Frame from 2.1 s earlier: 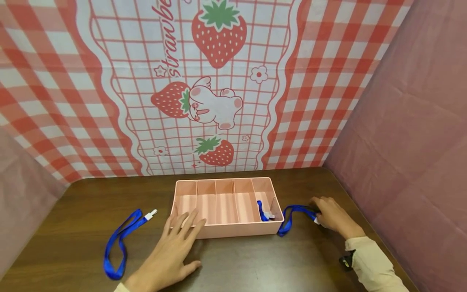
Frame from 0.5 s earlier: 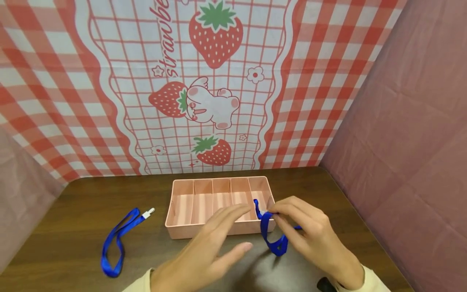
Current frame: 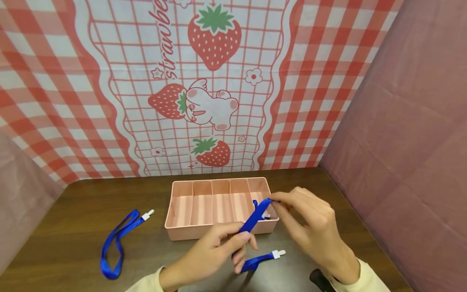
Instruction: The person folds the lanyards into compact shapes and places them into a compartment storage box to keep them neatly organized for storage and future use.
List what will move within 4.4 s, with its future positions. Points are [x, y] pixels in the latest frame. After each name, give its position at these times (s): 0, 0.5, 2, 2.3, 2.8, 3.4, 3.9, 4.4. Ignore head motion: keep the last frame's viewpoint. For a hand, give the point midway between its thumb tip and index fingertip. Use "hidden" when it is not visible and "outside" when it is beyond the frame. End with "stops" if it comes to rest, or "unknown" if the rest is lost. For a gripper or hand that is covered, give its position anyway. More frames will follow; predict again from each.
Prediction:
blue lanyard with white clip: [250, 225] [242, 226] [234, 245] [240, 241] [228, 264] [197, 274] [214, 253] [212, 234]
left hand: [255, 241] [231, 247] [189, 263] [188, 254] [189, 247] [199, 238] [203, 195] [206, 175]
right hand: [276, 201] [304, 184] [273, 232] [283, 232] [268, 237] [196, 240] [204, 221] [215, 205]

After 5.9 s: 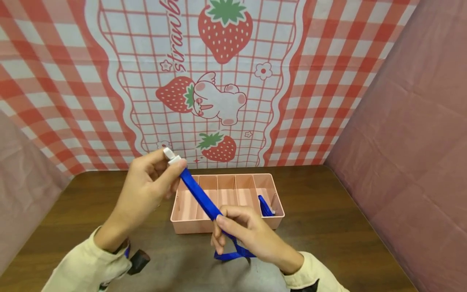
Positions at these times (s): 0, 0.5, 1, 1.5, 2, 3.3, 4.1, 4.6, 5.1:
blue lanyard with white clip: [217, 217] [211, 221] [207, 221] [200, 223] [186, 231] [188, 238] [183, 248] [180, 264] [181, 263]
left hand: [190, 167] [168, 172] [145, 180] [124, 192] [101, 215] [102, 232] [93, 243] unknown
right hand: [223, 227] [234, 241] [250, 249] [270, 250] [282, 250] [291, 239] [291, 239] [291, 245] [293, 246]

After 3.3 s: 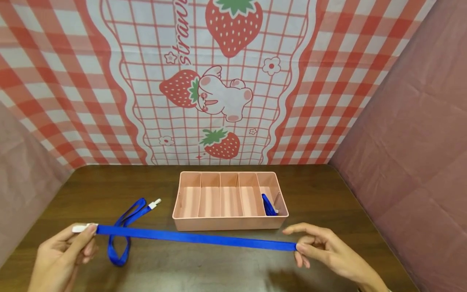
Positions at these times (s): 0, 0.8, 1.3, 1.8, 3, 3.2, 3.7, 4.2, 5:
blue lanyard with white clip: [191, 238] [186, 248] [182, 264] [184, 265] [219, 267] [222, 269] [229, 267] [226, 268] [225, 249]
left hand: [103, 230] [94, 243] unknown
right hand: [297, 241] [296, 241] [296, 247] [298, 248] [276, 246] [270, 247] [256, 247] [252, 246] [247, 237]

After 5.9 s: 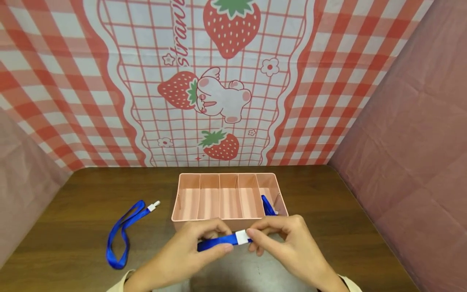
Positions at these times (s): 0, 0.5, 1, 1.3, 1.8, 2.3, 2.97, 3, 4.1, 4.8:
blue lanyard with white clip: [221, 241] [226, 238] [221, 241] [224, 242] [227, 244] [228, 246] [220, 259] [221, 259] [225, 260] [223, 244]
left hand: [237, 244] [225, 243] [212, 244] [207, 245] [198, 247] [185, 252] [176, 270] [177, 269] [202, 260] [227, 242]
right hand: [253, 233] [256, 235] [267, 238] [274, 238] [284, 239] [288, 240] [283, 246] [283, 246] [271, 253] [253, 240]

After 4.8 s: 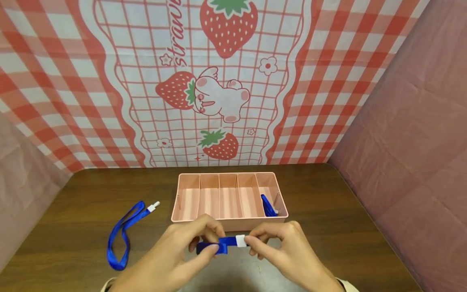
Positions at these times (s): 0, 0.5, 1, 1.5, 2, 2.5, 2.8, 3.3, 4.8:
blue lanyard with white clip: [222, 244] [226, 246] [228, 246] [233, 241] [238, 239] [244, 237] [244, 239] [244, 240] [245, 228]
left hand: [225, 242] [236, 242] [240, 241] [245, 237] [246, 236] [247, 236] [243, 235] [244, 241] [250, 223]
right hand: [252, 239] [245, 237] [244, 235] [242, 238] [245, 235] [246, 237] [249, 235] [252, 233] [250, 228]

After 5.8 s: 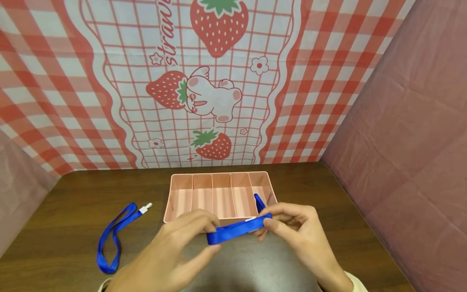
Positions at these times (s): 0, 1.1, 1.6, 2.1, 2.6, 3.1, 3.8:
blue lanyard with white clip: [238, 230] [232, 245] [236, 243] [228, 238] [229, 228] [227, 230] [237, 232]
left hand: [227, 240] [221, 254] [233, 263] [238, 236] [236, 233] [237, 222] [239, 230]
right hand: [265, 219] [255, 226] [247, 231] [237, 230] stops

